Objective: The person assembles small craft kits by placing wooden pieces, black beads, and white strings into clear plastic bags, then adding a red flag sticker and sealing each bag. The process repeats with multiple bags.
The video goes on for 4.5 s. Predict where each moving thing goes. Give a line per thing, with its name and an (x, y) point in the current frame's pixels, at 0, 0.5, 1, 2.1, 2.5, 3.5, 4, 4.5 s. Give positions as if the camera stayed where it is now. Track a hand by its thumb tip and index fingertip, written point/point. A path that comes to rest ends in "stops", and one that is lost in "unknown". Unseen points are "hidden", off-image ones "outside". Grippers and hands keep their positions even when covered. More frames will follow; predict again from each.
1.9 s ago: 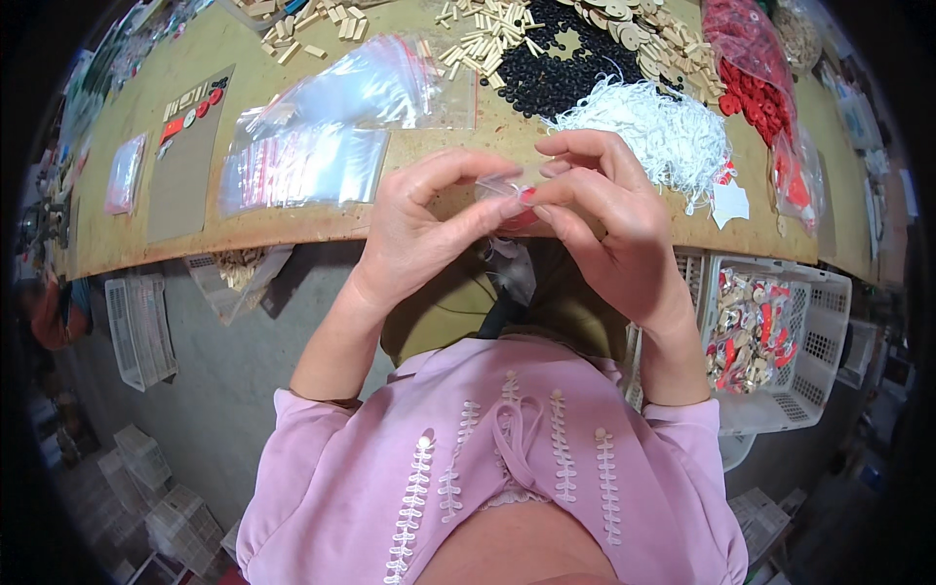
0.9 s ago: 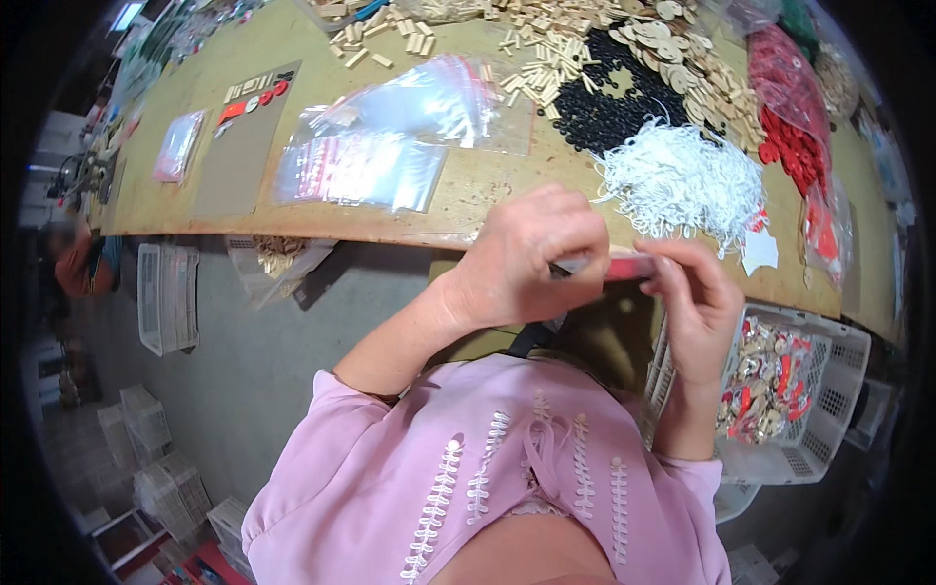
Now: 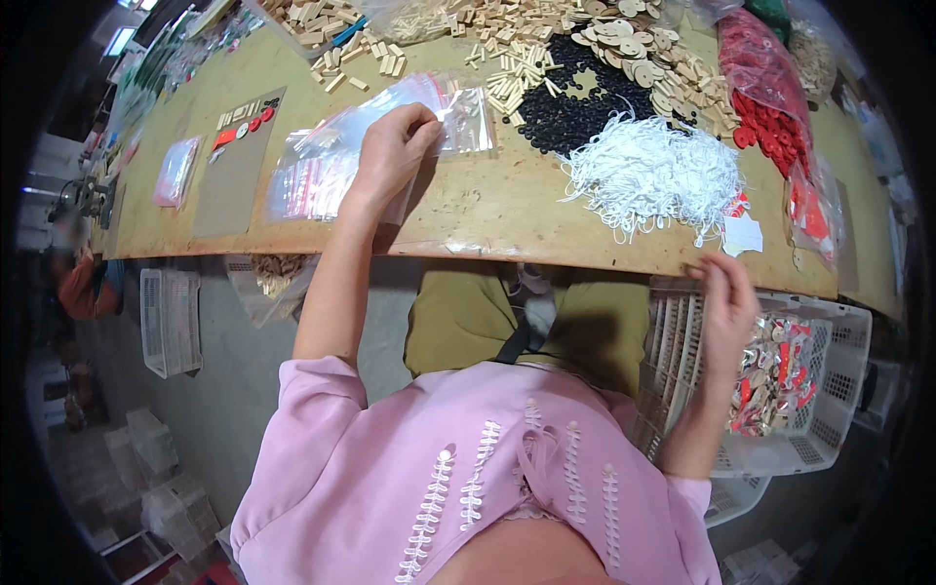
small clear zip bag: (456, 123) (486, 223) (503, 244) (416, 191) (453, 163) (468, 181) (458, 159) (455, 159)
bunch of flat wooden blocks: hidden hidden hidden hidden (331, 83) (494, 200) (479, 172) (473, 169)
left hand: (438, 129)/(432, 129) (467, 199)/(456, 193) (494, 225)/(493, 222) (349, 93)/(364, 75) (334, 92)/(323, 91) (446, 37)/(446, 25) (442, 47)/(446, 39) (460, 62)/(463, 52)
right hand: (714, 268)/(707, 257) (523, 219)/(518, 230) (507, 214)/(512, 225) (446, 185)/(425, 177) (463, 143)/(455, 135) (462, 151)/(452, 146) (466, 140)/(459, 135) (466, 137)/(460, 132)

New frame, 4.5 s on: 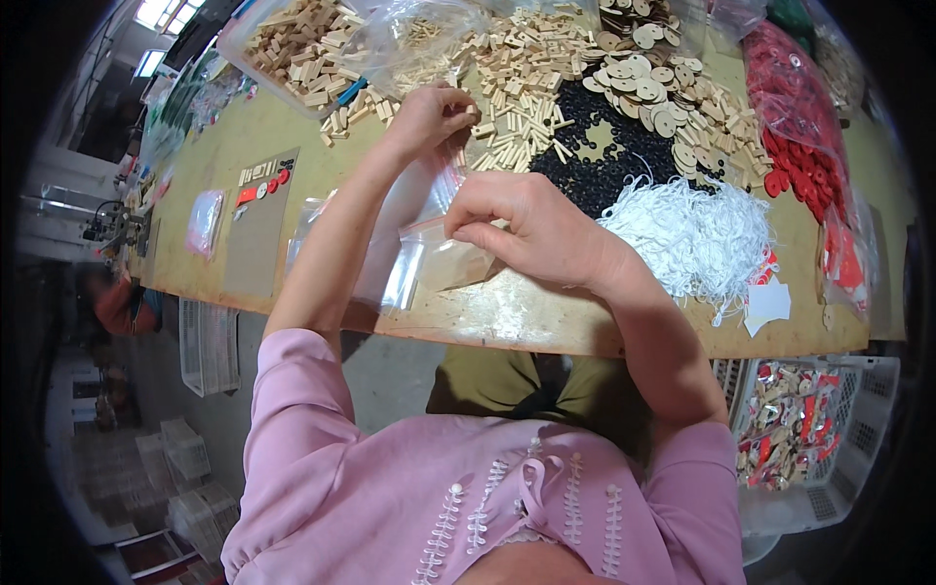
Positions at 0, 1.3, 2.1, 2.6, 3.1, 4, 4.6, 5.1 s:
small clear zip bag: (450, 256) (466, 275) (461, 249) (477, 221) (469, 233) (520, 376) (548, 372) (545, 357)
bunch of small wooden pieces: (471, 116) (466, 268) hidden hidden hidden hidden hidden hidden
bunch of thin wooden dowels: hidden hidden (497, 145) (462, 152) (457, 195) hidden hidden hidden
left hand: (469, 117)/(472, 104) (433, 134)/(436, 133) (499, 143)/(492, 139) (458, 122)/(463, 123) (457, 166)/(469, 169) (596, 192)/(594, 151) (586, 139)/(588, 140) (540, 122)/(596, 125)
right hand: (461, 231)/(455, 225) (466, 242)/(454, 241) (467, 232)/(462, 227) (499, 200)/(492, 197) (492, 210)/(488, 207) (556, 413)/(551, 395) (585, 383)/(584, 380) (585, 375)/(582, 369)

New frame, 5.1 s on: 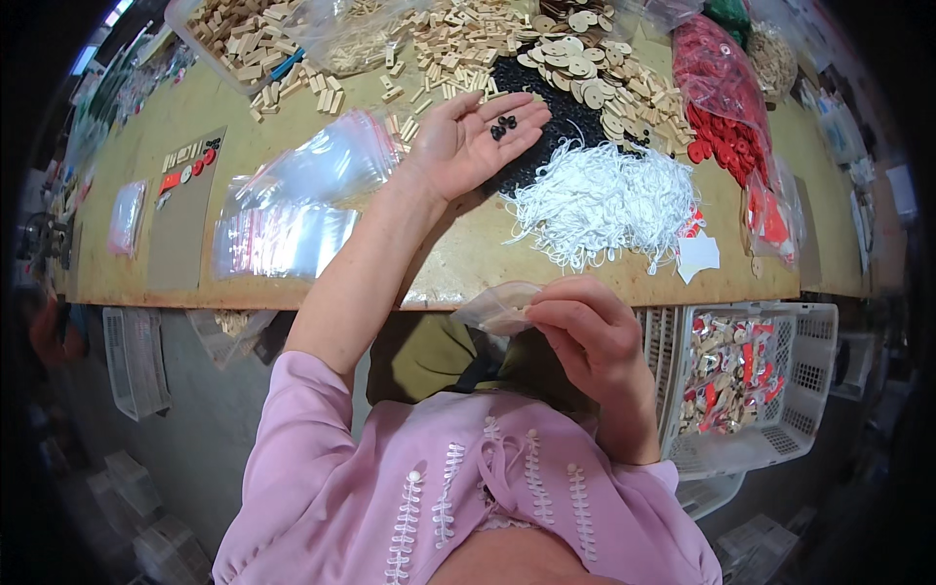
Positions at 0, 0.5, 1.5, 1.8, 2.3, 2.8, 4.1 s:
small clear zip bag: (497, 309) (487, 309) (498, 246) (511, 260) (530, 283) (524, 243) (633, 259)
handful of black beads: (503, 126) (508, 125) (506, 235) (504, 282) (524, 304) hidden hidden
left hand: (476, 92)/(530, 96) (493, 106)/(536, 95) (476, 88)/(571, 146) (432, 96)/(447, 90) (470, 171)/(472, 159) (487, 161)/(490, 153) (585, 96)/(589, 87)
right hand: (539, 323)/(537, 314) (531, 324)/(528, 313) (519, 237)/(511, 225) (552, 264)/(548, 257) (572, 290)/(566, 282) (558, 264)/(554, 257) (653, 277)/(657, 271)

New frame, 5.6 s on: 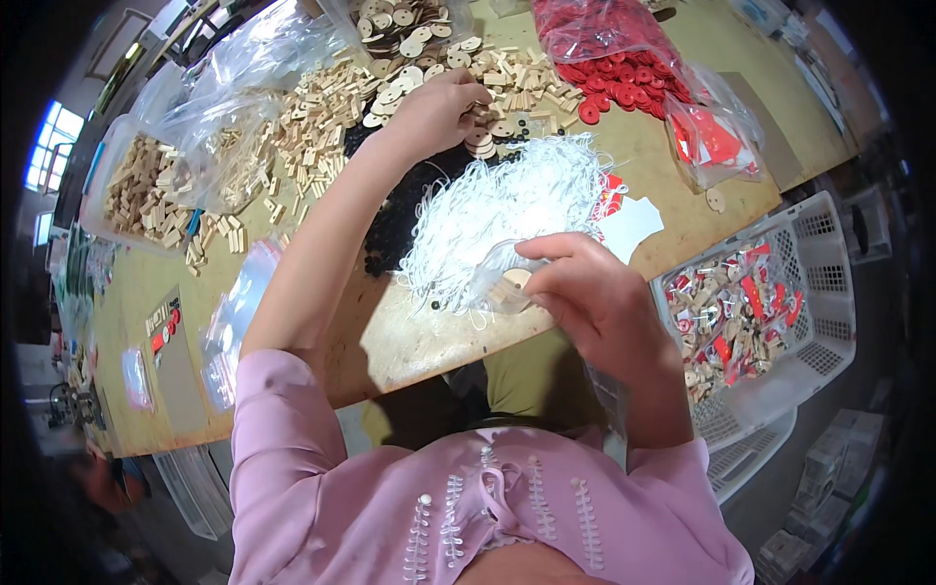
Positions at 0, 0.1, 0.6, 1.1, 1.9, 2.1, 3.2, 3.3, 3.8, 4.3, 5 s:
small clear zip bag: (505, 281) (511, 278) (518, 277) (515, 275) (494, 284) (508, 278) (522, 263) (521, 266) (450, 317) (462, 280) (453, 280)
bunch of short wooden blocks: hidden hidden hidden (509, 104) (507, 234) (511, 275) (532, 263) (525, 261) hidden hidden hidden
bunch of short wooden blocks: hidden hidden hidden hidden hidden hidden (514, 107) (506, 143) (453, 309) hidden hidden
left hand: (472, 118)/(489, 103) (475, 119)/(489, 109) (490, 113)/(497, 107) (489, 114)/(504, 105) (499, 259)/(528, 221) (488, 148)/(492, 135) (510, 122)/(509, 105) (495, 157)/(503, 131) (425, 304)/(440, 266) (437, 270)/(434, 272) (440, 296)/(432, 299)
right hand: (548, 295)/(541, 284) (553, 298)/(544, 286) (555, 291)/(550, 285) (550, 286)/(544, 274) (534, 291)/(530, 281) (542, 295)/(534, 290) (562, 281)/(556, 274) (557, 275)/(552, 269) (503, 314)/(493, 306) (582, 139)/(573, 127) (591, 115)/(604, 99)

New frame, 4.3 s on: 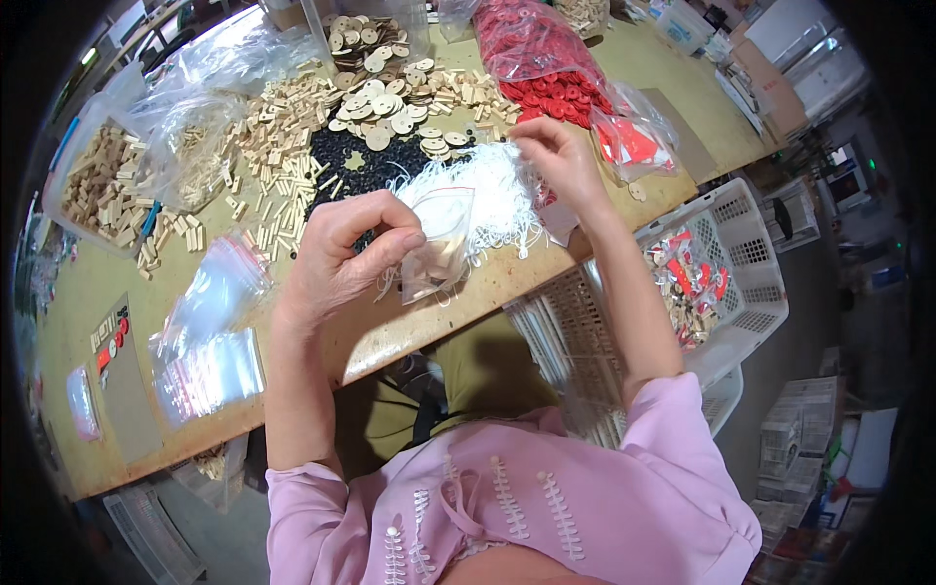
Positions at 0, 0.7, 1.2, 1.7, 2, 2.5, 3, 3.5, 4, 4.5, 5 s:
small clear zip bag: (436, 246) (427, 246) (421, 230) (428, 233) (399, 227) (408, 231) (410, 243) (407, 258) (435, 256) (430, 269) (381, 319)
red flag sticker: hidden hidden hidden hidden hidden hidden (557, 215) (564, 215) (490, 172) (476, 207) (396, 273)
red plastic wheels: hidden (530, 118) (532, 111) (431, 220) (401, 209) (409, 218) (413, 229) (413, 233) (447, 243) (441, 256) (382, 308)
left hand: (415, 236)/(409, 242) (417, 261)/(408, 265) (415, 241)/(411, 239) (418, 237)/(417, 227) (379, 204)/(379, 202) (393, 216)/(389, 216) (405, 219)/(403, 223) (409, 228)/(405, 227) (429, 249)/(428, 244) (428, 242)/(424, 236) (369, 292)/(363, 283)
right hand: (518, 142)/(510, 133) (519, 128)/(531, 115) (513, 114)/(520, 107) (461, 192)/(446, 165) (590, 187)/(590, 182) (545, 219)/(570, 208) (547, 226)/(565, 222) (572, 215)/(572, 218) (549, 133)/(527, 117) (495, 159)/(482, 153) (408, 251)/(407, 251)

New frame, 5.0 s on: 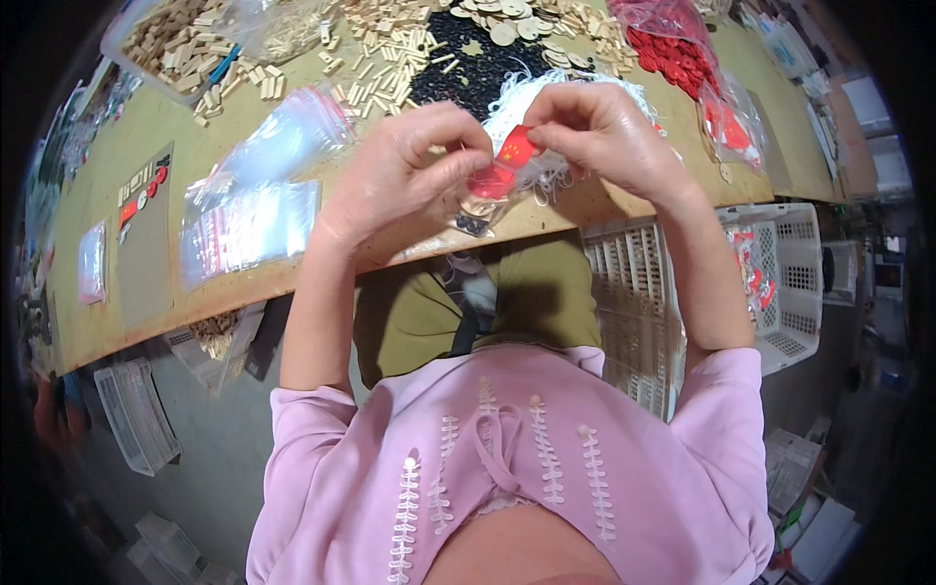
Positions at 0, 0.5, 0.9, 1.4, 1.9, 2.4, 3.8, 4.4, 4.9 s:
small clear zip bag: (486, 193) (463, 213) (459, 218) (460, 216) (450, 213) (447, 209) (467, 258) (545, 287) (565, 270)
red flag sticker: (512, 152) (491, 144) (479, 173) (485, 168) (478, 188) (468, 203) (488, 248) (549, 291) (570, 274)
handful of black beads: (469, 224) (466, 248) (461, 251) (454, 252) (439, 251) (424, 241) hidden hidden hidden
red plastic wheels: (490, 181) (465, 199) (460, 202) (458, 201) (448, 199) (439, 195) (468, 265) hidden hidden
left hand: (482, 161)/(476, 151) (456, 169)/(455, 163) (449, 170)/(450, 161) (451, 168)/(450, 159) (448, 166)/(444, 157) (443, 155)/(439, 149) (480, 285)/(480, 210) (535, 307)/(524, 294) (541, 164)/(540, 152)
right hand: (533, 133)/(529, 135) (510, 102)/(501, 102) (490, 143)/(482, 145) (494, 133)/(488, 140) (480, 155)/(480, 156) (471, 179)/(474, 176) (514, 270)/(509, 256) (566, 298)/(558, 285) (584, 288)/(584, 278)

